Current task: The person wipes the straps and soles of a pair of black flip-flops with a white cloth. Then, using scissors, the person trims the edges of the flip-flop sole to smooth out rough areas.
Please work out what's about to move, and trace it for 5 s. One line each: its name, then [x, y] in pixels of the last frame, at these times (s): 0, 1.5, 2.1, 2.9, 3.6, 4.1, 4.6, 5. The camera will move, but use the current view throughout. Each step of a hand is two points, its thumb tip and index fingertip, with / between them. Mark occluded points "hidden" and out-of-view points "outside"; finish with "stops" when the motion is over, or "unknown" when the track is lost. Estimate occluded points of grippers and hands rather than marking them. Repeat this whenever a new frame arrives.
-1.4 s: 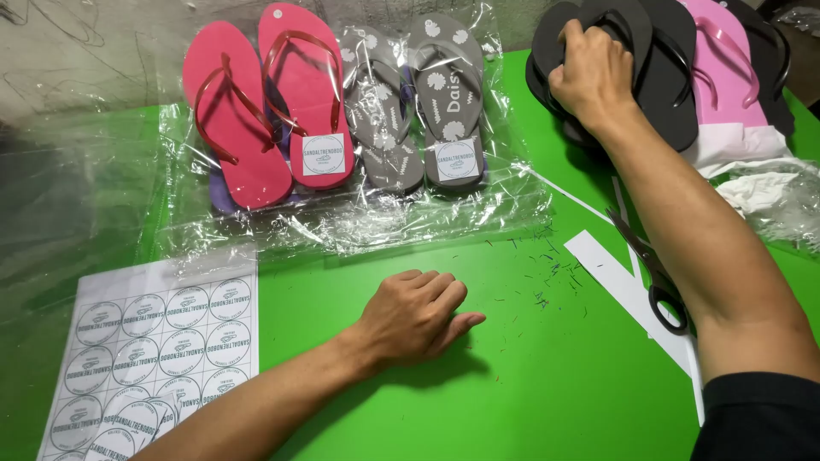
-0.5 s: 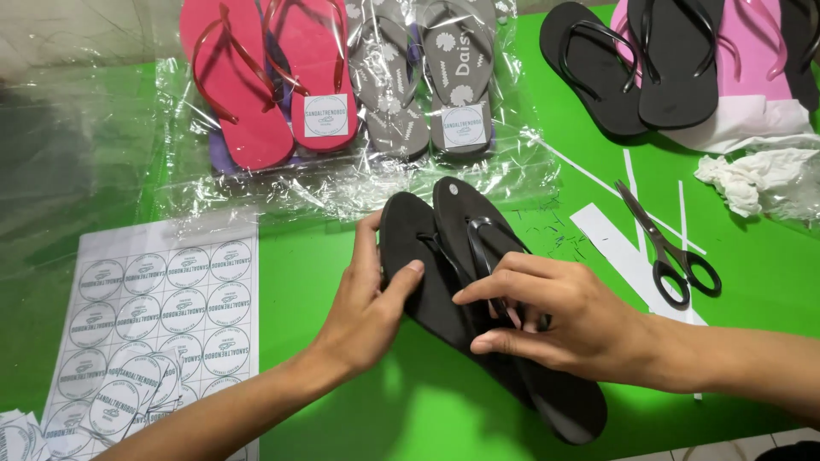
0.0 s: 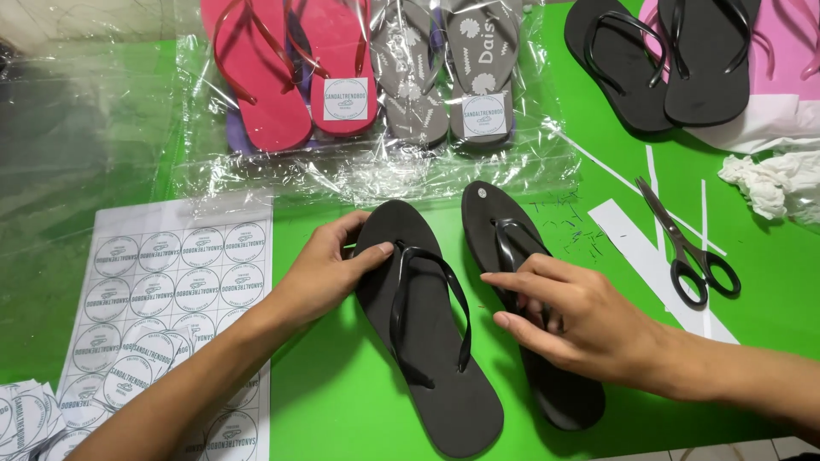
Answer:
plain black flip-flop: [427, 327] [432, 360] [433, 352] stops
crumpled white cloth: [766, 183] [766, 183] [702, 134] [503, 201] [515, 199] [502, 180] [448, 182] [513, 206]
left hand: [390, 246]/[396, 230] [496, 359]/[512, 311] [494, 339]/[519, 265] [485, 342]/[501, 283] [485, 340]/[502, 282] [485, 341]/[499, 282] [479, 342]/[493, 283] [478, 342]/[493, 283]
right hand: [500, 322]/[483, 280] [781, 155]/[794, 134] [717, 142]/[746, 99] [531, 248]/[505, 230] [540, 239]/[514, 210] [517, 233]/[505, 212] [474, 222]/[451, 204] [555, 234]/[532, 233]

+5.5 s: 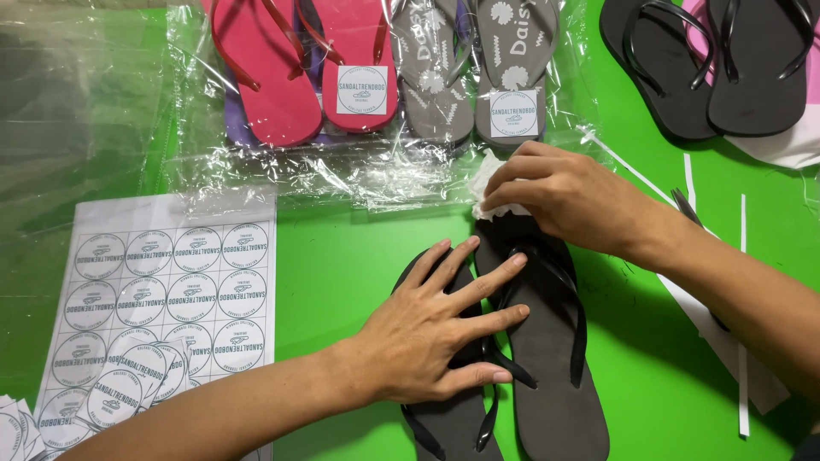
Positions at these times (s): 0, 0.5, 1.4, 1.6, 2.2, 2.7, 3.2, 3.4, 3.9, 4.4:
crumpled white cloth: [496, 190] [491, 248] [554, 245] [611, 317] [529, 278] [563, 375] [568, 421] [567, 442] [555, 291] [584, 346]
left hand: [509, 380]/[528, 312] [512, 377]/[529, 311] [518, 372]/[534, 307] [515, 376]/[533, 310] [514, 374]/[522, 272] [517, 375]/[553, 309] [515, 375]/[543, 303] [516, 375]/[549, 303] [515, 377]/[529, 313] [515, 375]/[535, 308]
right hand: [517, 202]/[486, 208] [508, 243]/[494, 270] [560, 277]/[538, 255] [609, 341]/[584, 339] [535, 324]/[518, 309] [573, 409]/[551, 393] [597, 446]/[587, 452] outside [574, 330]/[544, 310] [595, 383]/[570, 363]

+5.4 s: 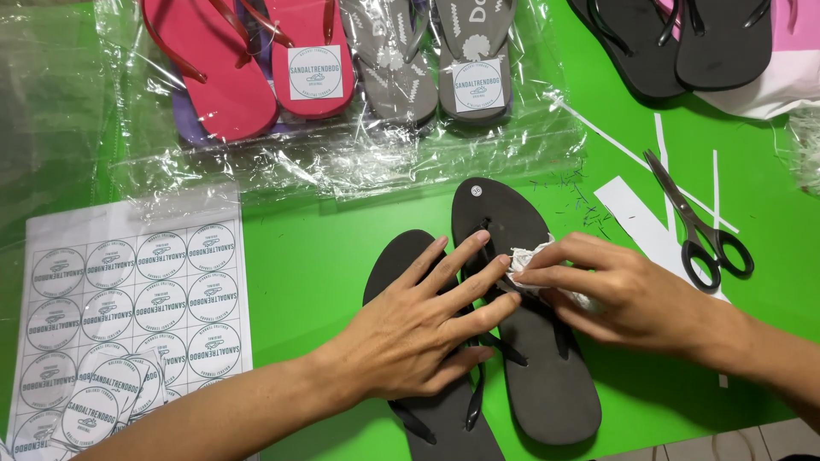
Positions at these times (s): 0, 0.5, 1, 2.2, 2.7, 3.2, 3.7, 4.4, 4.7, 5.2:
crumpled white cloth: [536, 269] [526, 247] [557, 224] [534, 246] [570, 278] [532, 267] [535, 256] [530, 273] [524, 220] [510, 220]
left hand: [490, 358]/[517, 300] [494, 354]/[510, 289] stops
right hand: [547, 300]/[520, 278] [538, 275]/[517, 259] [563, 261]/[549, 237] [536, 278]/[535, 263] [547, 289]/[527, 279] [546, 282]/[530, 263] [550, 275]/[542, 256] [538, 282]/[519, 268] [498, 227]/[499, 217] [494, 235]/[491, 222]

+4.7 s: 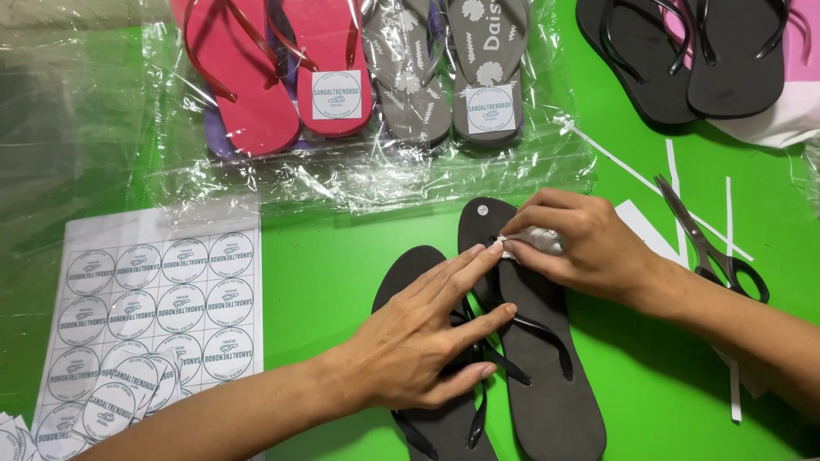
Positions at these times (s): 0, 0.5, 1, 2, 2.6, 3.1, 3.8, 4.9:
crumpled white cloth: [532, 241] [518, 240] [516, 227] [519, 224] [518, 219] [528, 218] [527, 255] [542, 230]
left hand: [494, 368]/[514, 311] [492, 365]/[512, 306] [492, 369]/[514, 308] [491, 368]/[513, 307] [492, 368]/[513, 308] [492, 368]/[513, 308] [490, 371]/[510, 310] [491, 370]/[514, 286]
right hand: [506, 246]/[507, 237] [502, 254]/[499, 241] [508, 236]/[507, 227] [513, 234]/[514, 226] [506, 227]/[511, 220] [512, 222]/[517, 216] [522, 267]/[517, 255] [544, 224]/[527, 206]

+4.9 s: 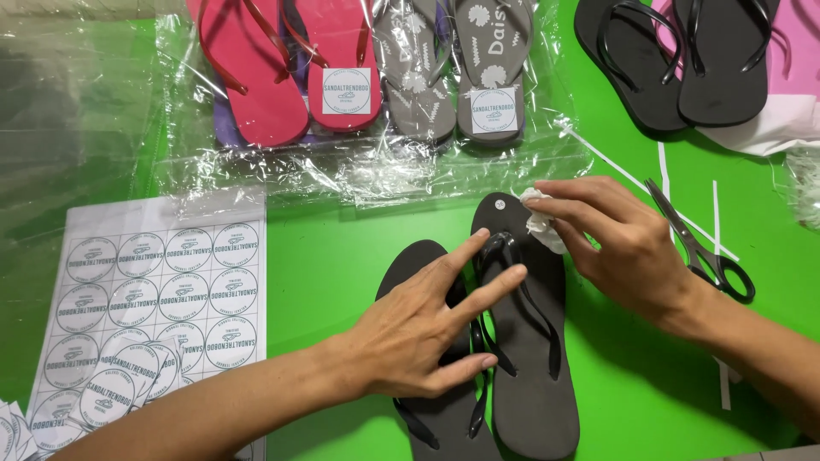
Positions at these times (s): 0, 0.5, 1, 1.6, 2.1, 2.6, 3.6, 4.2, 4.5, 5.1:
crumpled white cloth: [545, 223] [489, 275] [389, 294] [410, 265] [434, 252] [458, 283] outside outside outside [390, 430]
left hand: [494, 357]/[519, 274] [432, 329]/[431, 297] [429, 338]/[428, 314] [431, 338]/[434, 305] [412, 305]/[414, 286] [413, 308]/[414, 285] [409, 303]/[412, 284] [403, 300]/[410, 275] stops
right hand: [546, 218]/[531, 199] [494, 267]/[476, 255] [417, 296]/[374, 297] [447, 263]/[400, 268] [425, 255]/[409, 241] [464, 298]/[450, 290] [466, 459]/outside outside outside [388, 445]/[384, 429]

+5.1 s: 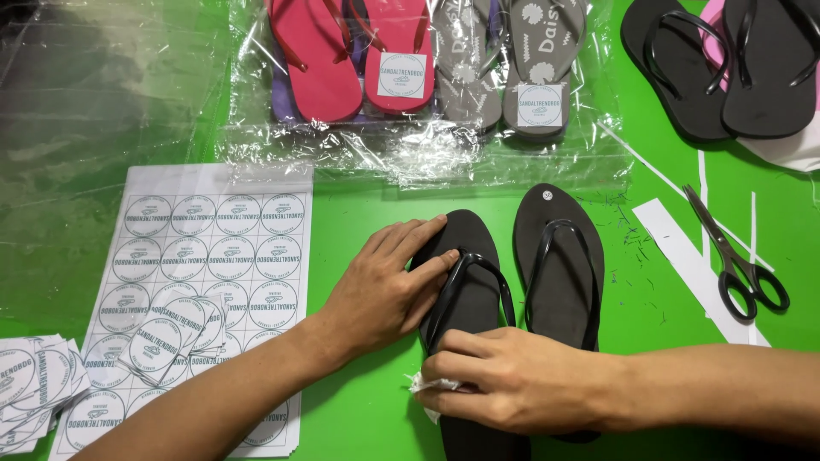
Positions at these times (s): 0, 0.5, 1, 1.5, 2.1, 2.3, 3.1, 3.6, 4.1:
plain black flip-flop: [469, 337] [465, 334] [463, 326] [475, 325] [470, 329] [466, 335] [476, 326] stops
crumpled white cloth: [433, 391] [443, 336] [453, 282] [488, 337] [432, 292] [440, 237] [472, 262] [611, 252] [609, 270]
left hand: [443, 279]/[456, 254] [437, 276]/[454, 252] [482, 351]/[423, 317] [493, 414]/[437, 348] [499, 410]/[434, 365] [494, 410]/[446, 336] [494, 396]/[460, 315] [504, 385]/[520, 304] [504, 371]/[522, 298]
right hand: [432, 403]/[426, 389] [441, 337]/[429, 328] [463, 292]/[460, 287] [486, 337]/[476, 330] [447, 281]/[424, 297] [450, 235]/[424, 230] [489, 255]/[463, 245] [641, 245]/[606, 246] [623, 271]/[609, 261]

